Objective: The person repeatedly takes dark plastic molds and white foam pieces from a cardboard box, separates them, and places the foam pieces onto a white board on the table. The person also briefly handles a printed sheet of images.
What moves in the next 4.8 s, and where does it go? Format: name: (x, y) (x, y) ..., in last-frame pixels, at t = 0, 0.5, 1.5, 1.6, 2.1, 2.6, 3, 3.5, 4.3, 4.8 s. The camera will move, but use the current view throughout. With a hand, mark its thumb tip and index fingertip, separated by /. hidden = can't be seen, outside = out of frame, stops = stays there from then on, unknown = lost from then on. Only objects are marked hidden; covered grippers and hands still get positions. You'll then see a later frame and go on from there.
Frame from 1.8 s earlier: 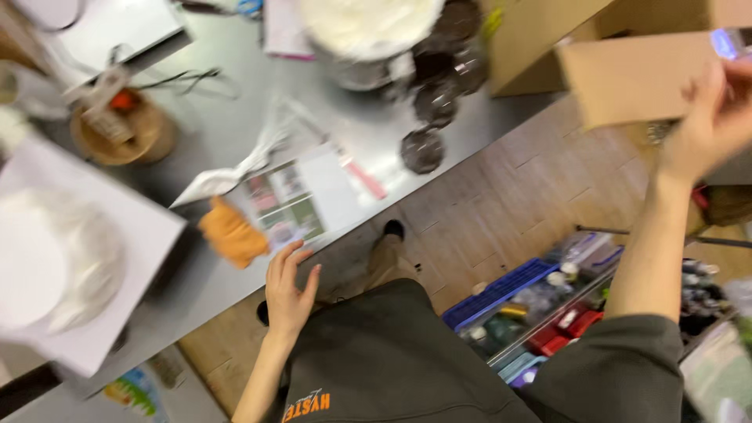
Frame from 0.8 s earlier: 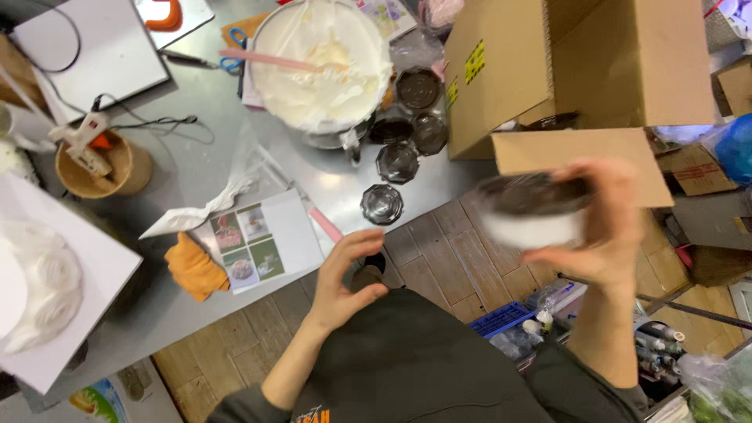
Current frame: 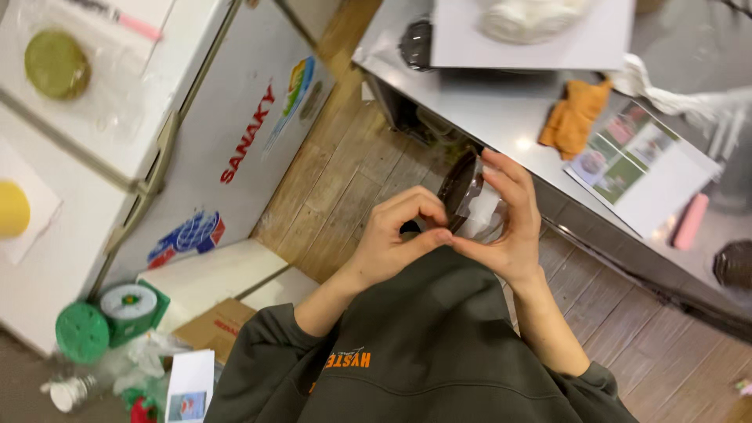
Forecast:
brown plastic container with clear lid: (472, 197) (384, 165) (315, 69) (318, 48) outside outside outside outside outside (296, 51)
white foam flower: (483, 209) (392, 160) (331, 72) (332, 57) outside outside outside outside hidden hidden
left hand: (447, 233)/(439, 225) (388, 172)/(380, 173) (306, 101)/(298, 93) (305, 82)/(295, 73) (305, 28)/(292, 26) outside (302, 17)/(289, 11) outside outside (295, 53)/(287, 55)
right hand: (445, 236)/(487, 169) (385, 173)/(367, 133) (301, 77)/(321, 44) (297, 66)/(324, 28) (287, 34)/outside outside (345, 10)/outside (308, 16)/outside (309, 43)/(346, 10) (312, 82)/(321, 59)

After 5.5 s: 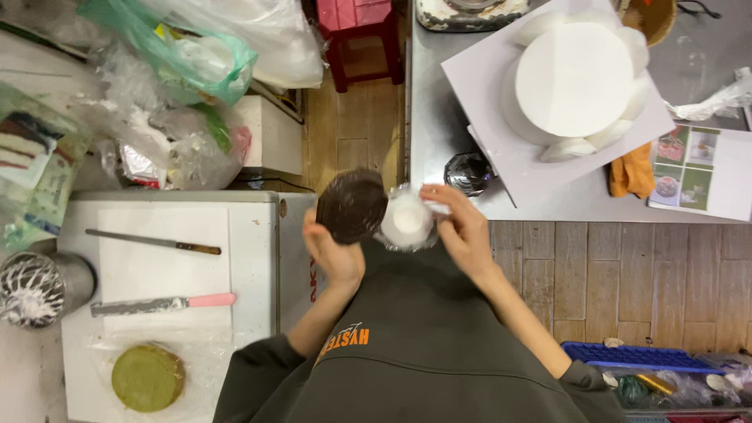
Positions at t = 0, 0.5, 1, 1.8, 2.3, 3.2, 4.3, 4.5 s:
brown plastic container with clear lid: (356, 207) (389, 200) (366, 174) (439, 130) stops
white foam flower: (407, 220) (386, 179) (457, 202) (570, 254) (557, 209) (582, 168) (575, 155) (575, 155)
round white cake on square board: (573, 80) (573, 80) (573, 80) (573, 80) (583, 97) (561, 106) stops
left hand: (302, 229)/(330, 204) (345, 231)/(365, 223) (341, 185)/(351, 179) (448, 108)/(445, 73) (472, 207)/(491, 176) (472, 210)/(499, 185) (504, 255)/(521, 237) (583, 285)/(607, 272)
right hand: (447, 222)/(427, 195) (394, 219)/(396, 186) (466, 215)/(436, 189) (569, 252)/(564, 236) (545, 219)/(569, 199) (569, 174)/(593, 161) (634, 219)/(671, 212) outside

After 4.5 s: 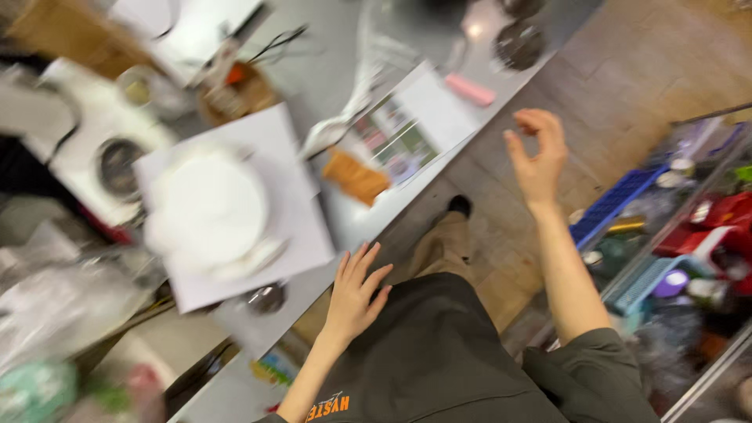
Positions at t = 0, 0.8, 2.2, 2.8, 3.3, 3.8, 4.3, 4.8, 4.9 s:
brown plastic container with clear lid: hidden hidden (457, 294) (345, 371) (243, 373) (188, 376) (207, 364) (205, 375) (200, 383)
white foam flower: hidden hidden (462, 285) (326, 333) (242, 362) (185, 363) (208, 350) (207, 353) (202, 362)
left hand: (385, 288)/(387, 266) (602, 50)/(615, 23) (486, 322)/(476, 326) (364, 348)/(371, 355) (265, 367)/(273, 370) (209, 371)/(214, 370) (229, 367)/(230, 371) (228, 375)/(226, 385) (221, 382)/(220, 392)
right hand: (507, 135)/(518, 118) outside (486, 290)/(450, 299) (345, 365)/(320, 380) (260, 379)/(248, 362) (222, 365)/(217, 363) (243, 362)/(242, 361) (235, 359)/(250, 354) (228, 364)/(241, 358)

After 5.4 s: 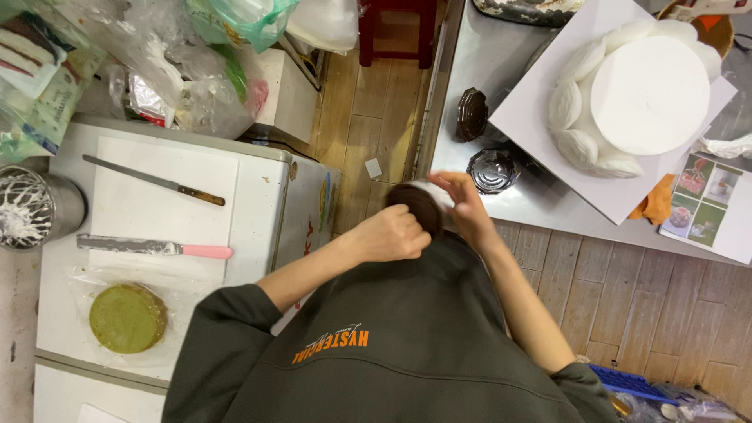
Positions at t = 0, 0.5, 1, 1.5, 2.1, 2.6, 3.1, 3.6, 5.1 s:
brown plastic container with clear lid: (415, 208) (441, 195) (422, 164) (401, 206) (404, 207) (403, 207) (409, 218) (428, 205) (636, 192)
white foam flower: (435, 194) (454, 197) (434, 161) (414, 192) (420, 198) (421, 195) (418, 223) (410, 183) (686, 217)
left hand: (421, 243)/(411, 239) (420, 195)/(418, 206) (417, 197)/(411, 198) (431, 229)/(428, 231) (430, 231)/(427, 232) (433, 230)/(419, 236) (412, 239)/(403, 247) (418, 233)/(426, 235) (535, 182)/(527, 172)
right hand: (455, 208)/(441, 179) (427, 235)/(442, 180) (439, 228)/(461, 193) (435, 233)/(449, 227) (431, 239)/(447, 235) (437, 225)/(444, 233) (437, 222)/(441, 240) (440, 190)/(436, 178) (665, 221)/(689, 197)

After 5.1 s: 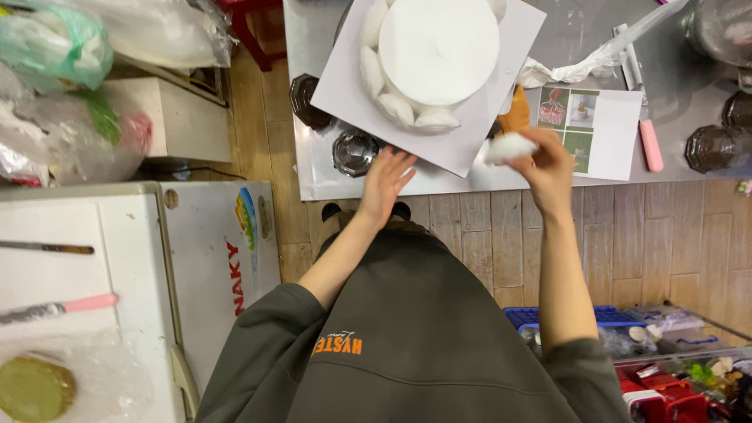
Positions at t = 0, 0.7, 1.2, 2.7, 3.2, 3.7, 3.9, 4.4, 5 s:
open cardboard box: hidden hidden hidden outside outside outside (729, 294) (502, 366) (713, 358)
white foam flower: (436, 120) (398, 105) stops
white foam flower: (510, 148) (456, 120) (452, 118) (433, 100) stops
brown plastic container with clear lid: hidden hidden hidden hidden hidden hidden hidden (498, 271) (527, 371)
white foam flower: hidden hidden hidden hidden hidden hidden hidden (513, 273) (540, 383)
left hand: (384, 148)/(392, 140) (365, 149)/(371, 132) (362, 149)/(369, 131) (457, 239)/(461, 228) (597, 253)/(598, 242) (541, 265)/(545, 254) (522, 308)/(538, 292) (469, 281)/(476, 265) (524, 406)/(532, 371)
right hand: (504, 156)/(518, 127) (457, 123)/(466, 100) (451, 122)/(468, 100) outside outside outside (696, 370)/(714, 370) outside (668, 408)/(682, 400)

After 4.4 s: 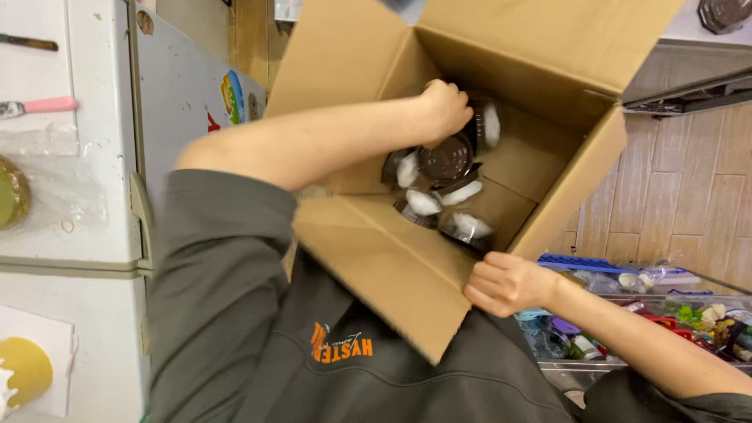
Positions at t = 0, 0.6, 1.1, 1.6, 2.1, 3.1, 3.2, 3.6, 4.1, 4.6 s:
open cardboard box: (458, 165) (697, 172) outside outside hidden hidden hidden hidden hidden hidden
brown plastic container with clear lid: (476, 123) (464, 50) (501, 47) outside outside (253, 29) (271, 34) (302, 72) (295, 89) (320, 83)
white foam flower: (491, 125) (479, 72) (517, 52) outside outside (260, 9) (285, 19) (307, 60) (306, 73) (331, 77)
left hand: (443, 133)/(454, 119) (461, 123)/(468, 35) (512, 80)/(484, 59) outside outside (291, 17)/(283, 29) (301, 32)/(295, 42) (319, 74)/(326, 89) (324, 97)/(317, 104) (322, 112)/(312, 122)
right hand: (474, 287)/(483, 286) (641, 257)/(657, 243) unknown

